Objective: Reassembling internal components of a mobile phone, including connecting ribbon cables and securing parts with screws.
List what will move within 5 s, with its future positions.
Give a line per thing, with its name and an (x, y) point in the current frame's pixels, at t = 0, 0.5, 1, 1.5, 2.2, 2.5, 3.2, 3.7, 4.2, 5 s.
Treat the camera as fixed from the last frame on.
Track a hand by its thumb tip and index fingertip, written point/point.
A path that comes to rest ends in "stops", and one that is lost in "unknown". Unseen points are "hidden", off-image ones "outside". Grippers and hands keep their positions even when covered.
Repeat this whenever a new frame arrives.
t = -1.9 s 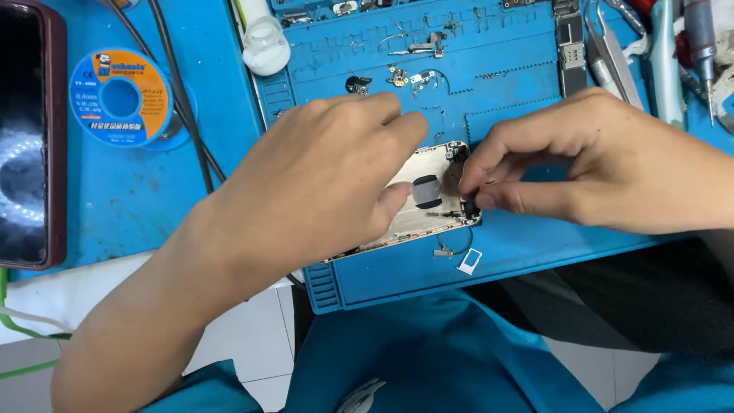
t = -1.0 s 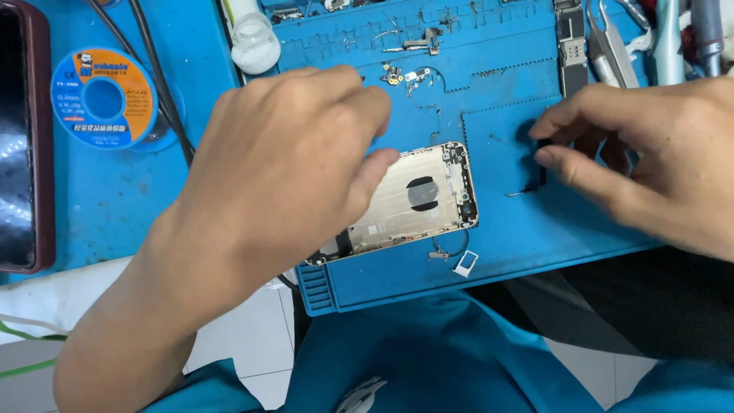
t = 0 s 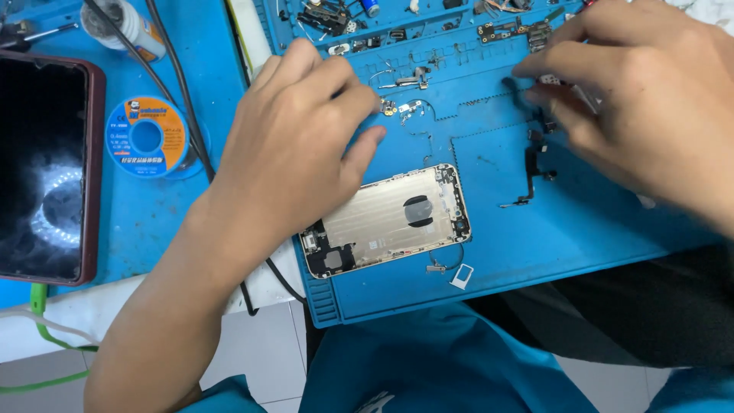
gold phone back housing: (384, 220) (384, 220) (390, 214) (396, 179) (350, 113) (320, 116) (212, 93) (178, 82) (193, 62) (250, 94)
phone logic board: (537, 37) (537, 37) (537, 37) (537, 37) (537, 37) (582, 60) (540, 50) outside outside hidden
left hand: (382, 131)/(365, 114) (389, 99)/(373, 91) (394, 247)/(367, 180) (397, 197)/(373, 163) (378, 122)/(371, 70) (346, 122)/(369, 84) (198, 54)/(238, 22) (147, 21)/outside (141, 13)/(188, 4) (269, 92)/(277, 41)
right hand: (542, 93)/(531, 61) (514, 85)/(514, 67) (547, 159)/(537, 106) (575, 147)/(561, 96) (597, 139)/(590, 111) (568, 135)/(565, 90) (556, 92)/(574, 71) outside (612, 33)/(631, 26) (408, 29)/(400, 5)

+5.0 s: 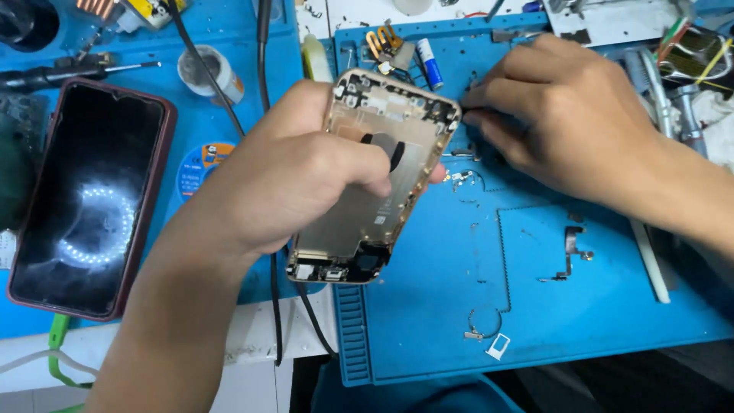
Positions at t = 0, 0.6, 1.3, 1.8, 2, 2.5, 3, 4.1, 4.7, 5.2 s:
gold phone back housing: (369, 184) (376, 168) (391, 204) (390, 199) (389, 198) (396, 199) (395, 197) (397, 196) (415, 207) (435, 263)
tiny metal phone part: hidden hidden hidden hidden hidden hidden hidden hidden (524, 144) (536, 257)
left hand: (384, 182)/(381, 127) (386, 167)/(407, 110) (409, 201)/(419, 95) (409, 197)/(405, 87) (409, 197)/(404, 89) (409, 201)/(406, 95) (407, 198)/(404, 94) (411, 194)/(411, 94) (425, 206)/(454, 169) (469, 235)/(509, 177)
right hand: (477, 118)/(473, 97) (474, 116)/(482, 101) (473, 121)/(459, 107) (472, 125)/(467, 107) (474, 129)/(467, 107) (494, 126)/(465, 103) (484, 129)/(457, 103) (476, 125)/(475, 112) (527, 142)/(526, 146) (555, 275)/(539, 254)

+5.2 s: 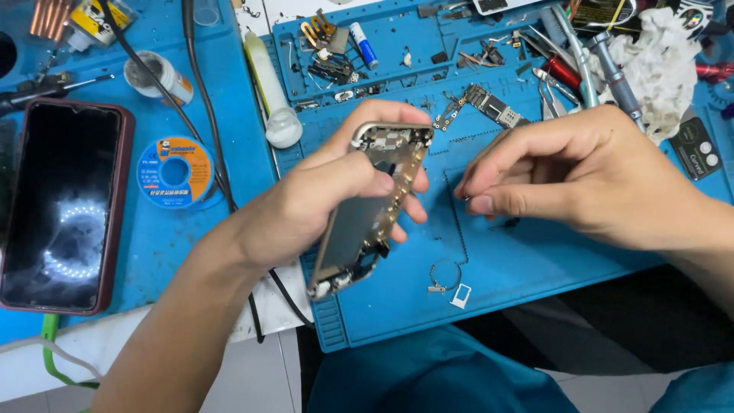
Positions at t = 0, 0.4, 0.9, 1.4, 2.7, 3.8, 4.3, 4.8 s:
gold phone back housing: (369, 212) (383, 243) (382, 257) (363, 268) (368, 261) (384, 236) (397, 232) (388, 242)
black ribbon flex cable: (510, 221) (510, 221) (510, 221) (510, 221) (510, 221) (510, 221) (518, 200) (493, 189)
left hand: (390, 179)/(426, 126) (410, 147)/(462, 177) (412, 163)/(457, 193) (390, 158)/(464, 196) (400, 153)/(457, 209) (419, 150)/(455, 185) (431, 162)/(462, 183) (427, 156)/(466, 194)
right hand: (484, 211)/(469, 195) (479, 212)/(462, 194) (467, 238)/(448, 220) (444, 228)/(425, 217) (447, 224)/(426, 218) (551, 198)/(537, 168) (527, 247)/(514, 227) (510, 234)/(485, 217)

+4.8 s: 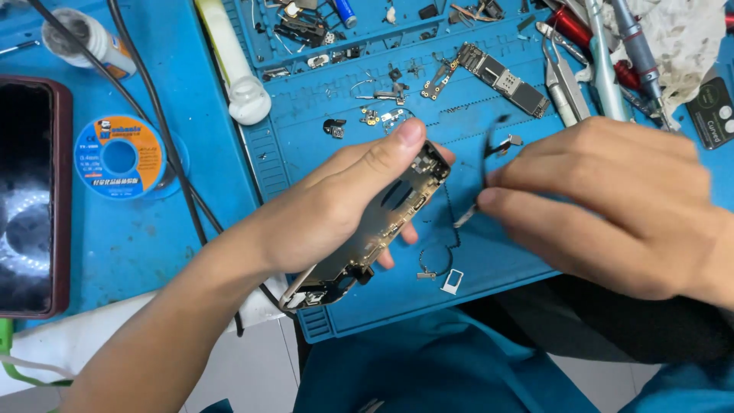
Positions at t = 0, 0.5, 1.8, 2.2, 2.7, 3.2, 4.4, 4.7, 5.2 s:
gold phone back housing: (369, 227) (365, 243) (364, 235) (367, 235) (369, 234) (377, 227) (391, 207) (383, 196) (377, 186)
black ribbon flex cable: (490, 166) (428, 172) (419, 183) (420, 185) hidden hidden (433, 226) (433, 226) (419, 229)
left hand: (410, 126)/(459, 168) (409, 137)/(454, 180) (407, 131)/(447, 185) (409, 133)/(449, 182) (410, 131)/(458, 168) (423, 146)/(458, 171) (378, 224)/(445, 176) (372, 213)/(422, 176) (361, 206)/(368, 214)
right hand: (510, 218)/(481, 197) (433, 196)/(419, 187) (438, 202)/(415, 192) (438, 209)/(420, 194) (468, 205)/(462, 180) (623, 86)/(634, 68) (591, 111)/(601, 97) (473, 236)/(455, 218) (441, 226)/(420, 216)

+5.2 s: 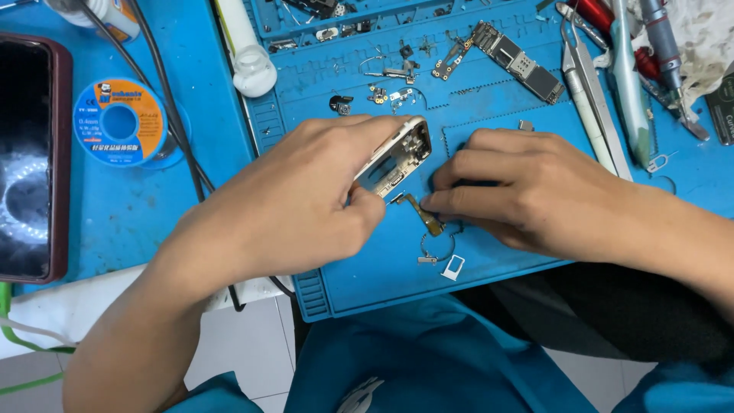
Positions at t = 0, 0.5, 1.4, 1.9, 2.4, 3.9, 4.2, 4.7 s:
gold phone back housing: (384, 166) (389, 164) (396, 171) (415, 168) (424, 164) (427, 162) stops
black ribbon flex cable: (424, 213) (426, 214) (425, 168) (425, 171) stops
left hand: (367, 186)/(373, 195) (359, 186)/(408, 144) (363, 190)/(427, 91) (390, 194)/(427, 95) (409, 195)/(424, 98) (414, 190)/(428, 98) (417, 189)/(428, 97) (395, 171)/(426, 100)
right hand: (447, 211)/(426, 201) (448, 206)/(435, 198) (447, 183)/(428, 164) (439, 179)/(434, 164) (442, 178)/(450, 171) (485, 174)/(447, 157) (490, 159)/(450, 157) (491, 184)/(427, 188)

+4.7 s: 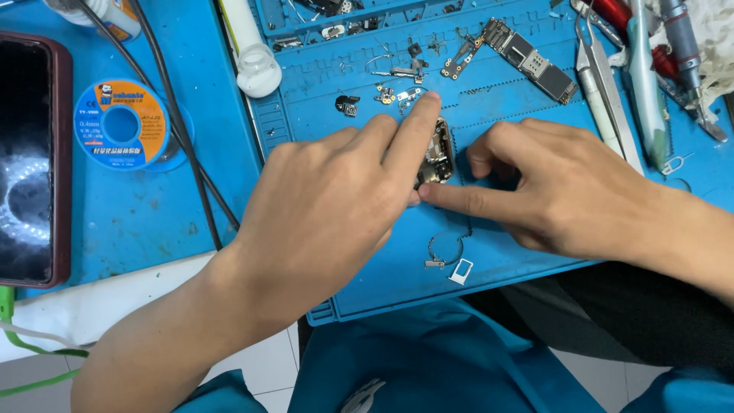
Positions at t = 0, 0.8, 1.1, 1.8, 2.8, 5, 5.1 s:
gold phone back housing: (432, 161) (429, 160) (431, 159) (410, 160) (421, 159) (418, 165) (423, 161)
black ribbon flex cable: (430, 172) (425, 175) (425, 174) (414, 165) (419, 172) stops
grey precision screwdriver: (681, 39) (681, 39) (681, 39) (681, 39) (681, 39) (732, 104) (697, 107)
left hand: (396, 170)/(428, 97) (401, 183)/(432, 93) (410, 186)/(433, 93) (375, 193)/(382, 217) (393, 179)/(379, 233) (379, 200)/(374, 223) (378, 191)/(373, 230)
right hand: (495, 184)/(429, 187) (483, 184)/(430, 181) (482, 184)/(431, 180) (485, 195)/(431, 182) (469, 206)/(445, 180) outside/(693, 105) (705, 121)/(658, 103)

